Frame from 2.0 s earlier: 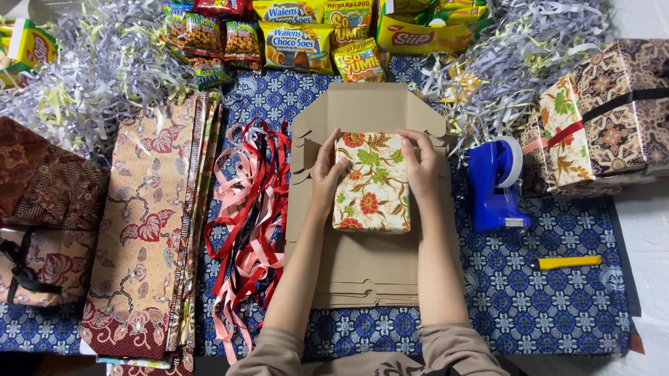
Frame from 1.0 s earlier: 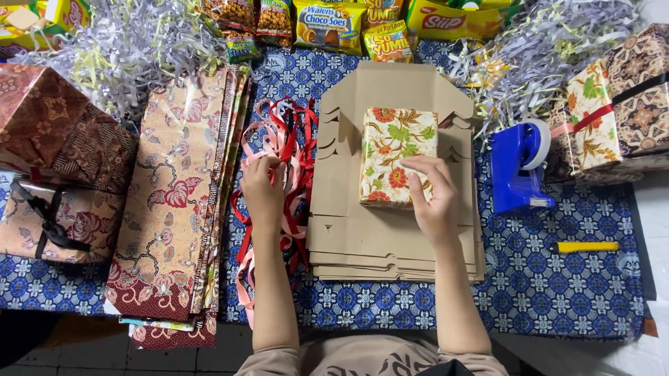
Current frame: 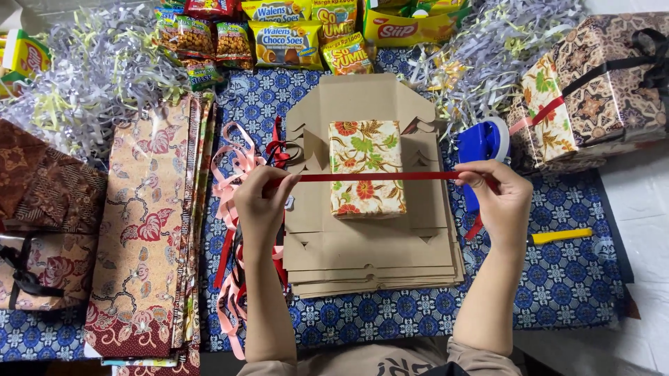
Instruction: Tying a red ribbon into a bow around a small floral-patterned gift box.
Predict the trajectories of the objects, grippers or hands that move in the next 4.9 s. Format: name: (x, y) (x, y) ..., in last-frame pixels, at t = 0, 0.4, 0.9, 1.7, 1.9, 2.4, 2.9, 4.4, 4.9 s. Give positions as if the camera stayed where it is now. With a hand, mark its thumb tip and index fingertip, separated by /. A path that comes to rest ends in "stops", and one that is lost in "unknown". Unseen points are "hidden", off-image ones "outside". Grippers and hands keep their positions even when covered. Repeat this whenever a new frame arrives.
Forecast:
small floral-patterned gift box: (366, 168) (366, 168) (366, 168) (366, 166) (374, 173) (411, 204) (360, 160) (370, 167) (370, 167)
red satin ribbon: (374, 176) (379, 161) (367, 171) (369, 170) (373, 158) (364, 150) (405, 150) (413, 166) (426, 171)
left hand: (298, 170)/(293, 174) (289, 166)/(290, 161) (270, 175)/(283, 173) (335, 164)/(329, 165) (331, 156)/(330, 157) (329, 170)/(325, 170) (323, 170)/(323, 171) (296, 151)/(301, 149) (321, 102)/(326, 101)
right hand: (457, 170)/(455, 168) (496, 155)/(494, 152) (476, 163)/(468, 164) (382, 214)/(383, 186) (403, 219)/(392, 192) (455, 248)/(456, 218) (396, 207)/(379, 178) (451, 168)/(449, 166) (476, 145)/(470, 140)

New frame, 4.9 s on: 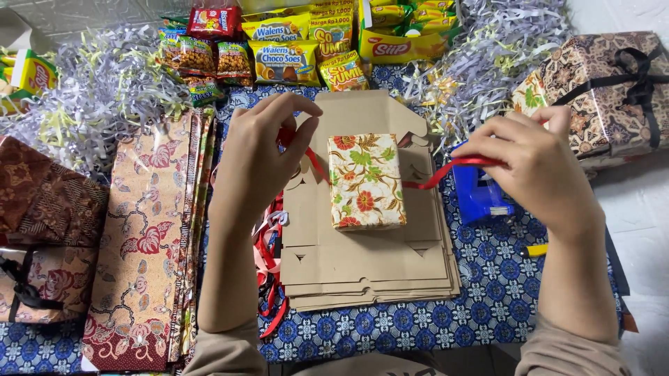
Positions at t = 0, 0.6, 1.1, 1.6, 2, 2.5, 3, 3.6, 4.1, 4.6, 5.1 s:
red satin ribbon: (413, 186) (410, 163) (412, 169) (409, 177) (313, 175) (313, 175) (313, 175) (307, 176) (307, 175) (308, 172) (306, 165)
left hand: (313, 121)/(317, 120) (370, 106)/(375, 66) (354, 77)/(368, 42) (223, 153)/(220, 134) (319, 193)/(316, 178) (332, 204)/(320, 175) (303, 201)/(304, 191) (272, 196)/(270, 188) (289, 203)/(280, 191) (289, 179)/(280, 183) (252, 169)/(248, 175)
right hand: (463, 160)/(458, 155) (434, 85)/(436, 79) (500, 33)/(494, 37) (444, 144)/(442, 149) (407, 194)/(410, 173) (383, 205)/(391, 183) (405, 194)/(404, 182) (444, 176)/(443, 176) (421, 180)/(424, 171) (424, 178)/(420, 175) (484, 182)/(471, 171)

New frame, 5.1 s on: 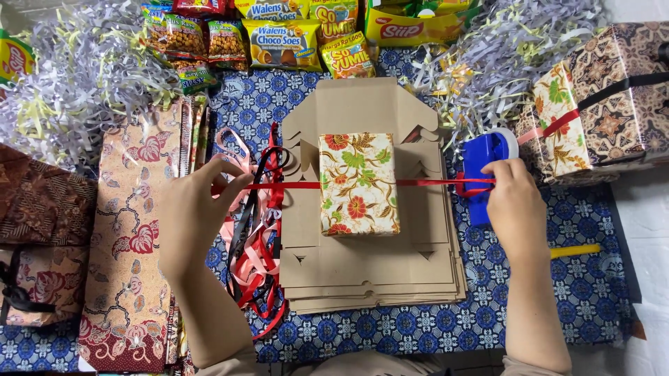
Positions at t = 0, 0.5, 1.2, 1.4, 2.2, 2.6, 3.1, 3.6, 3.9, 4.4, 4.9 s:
red satin ribbon: (308, 185) (418, 207) (356, 225) (328, 188) (462, 146) (444, 215) (412, 169) (364, 167) (378, 188) (333, 188) (363, 154)
left hand: (248, 176)/(244, 182) (307, 188)/(314, 182) (311, 121)/(313, 115) (325, 112)/(334, 103) (390, 81)/(396, 73) (450, 124)/(448, 113) (399, 124)/(427, 104) (373, 125)/(392, 132) (373, 148)/(392, 148) (369, 154)/(387, 151) (284, 186)/(313, 185)
right hand: (501, 188)/(486, 175) (508, 184)/(496, 162) (430, 220)/(389, 151) (428, 155)/(402, 157) (401, 94)/(400, 85) (431, 74)/(426, 64) (434, 105)/(441, 97) (374, 217)/(375, 192) (370, 159)/(381, 127) (384, 159)/(367, 137) (444, 124)/(445, 115)

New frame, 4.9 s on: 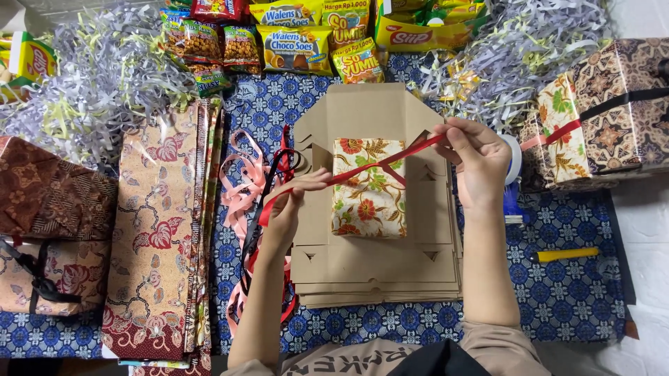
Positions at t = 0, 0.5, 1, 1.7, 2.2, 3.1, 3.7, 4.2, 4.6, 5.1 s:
red satin ribbon: (378, 164) (372, 174) (366, 180) (368, 180) (372, 182) (366, 181) stops
left hand: (301, 187)/(326, 186) (298, 233)/(319, 232) (329, 263)/(341, 257) (314, 263)/(314, 215) (365, 198)/(353, 193) (356, 192)/(359, 190) (357, 195)/(359, 195) (361, 197)/(360, 196) (354, 200)/(356, 203) (354, 201)/(346, 190)
right hand: (450, 131)/(451, 122) (442, 104)/(443, 97) (423, 110)/(423, 103) (422, 156)/(411, 151) (388, 174)/(394, 171) (371, 169)/(374, 169) (366, 160)/(372, 168) stops

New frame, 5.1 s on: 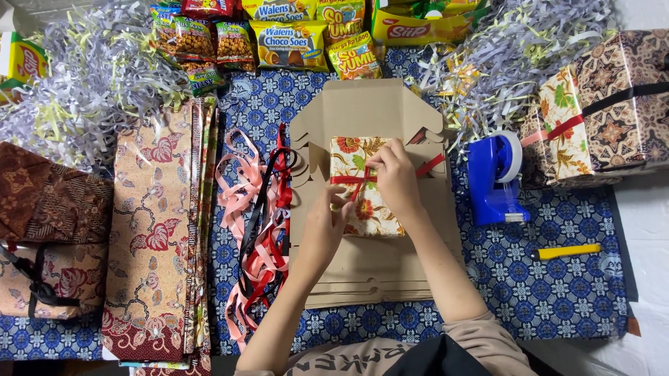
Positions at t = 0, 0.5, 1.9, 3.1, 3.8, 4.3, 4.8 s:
red satin ribbon: (364, 180) (364, 180) (364, 180) (371, 172) (362, 161) stops
left hand: (351, 204)/(343, 192) (349, 216)/(346, 210) (365, 202)/(363, 197) (363, 165)/(365, 158) (354, 163)/(356, 154) stops
right hand: (366, 159)/(373, 166) (365, 160)/(373, 165) (365, 160)/(372, 165) (373, 154)/(375, 144) (365, 172)/(361, 168) (366, 195)/(361, 173) (368, 170)/(373, 162)

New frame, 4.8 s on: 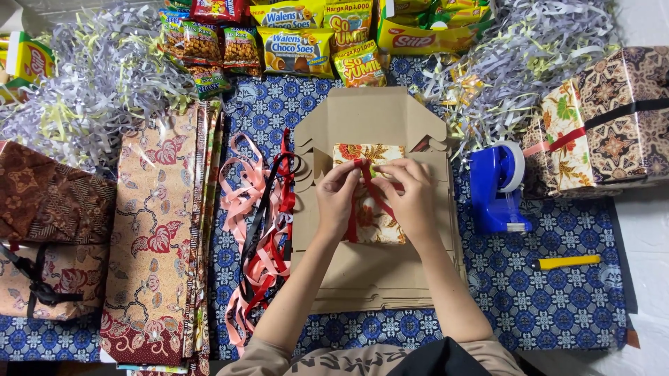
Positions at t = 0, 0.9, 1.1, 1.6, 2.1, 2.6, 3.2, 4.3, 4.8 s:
left hand: (358, 168)/(358, 159) (361, 171)/(366, 162) (364, 176)/(372, 163) (375, 177)/(376, 167) (368, 170)/(375, 169) (368, 171)/(372, 169) (371, 172)/(374, 176) (361, 168)/(352, 173) (365, 171)/(355, 172)
right hand: (373, 177)/(379, 170) (372, 175)/(376, 176) (372, 172)/(376, 178) (378, 170)/(380, 179) (376, 172)/(368, 167) (376, 167)/(373, 170) (375, 164)/(374, 170) (373, 185)/(369, 183) (366, 182)/(371, 169)

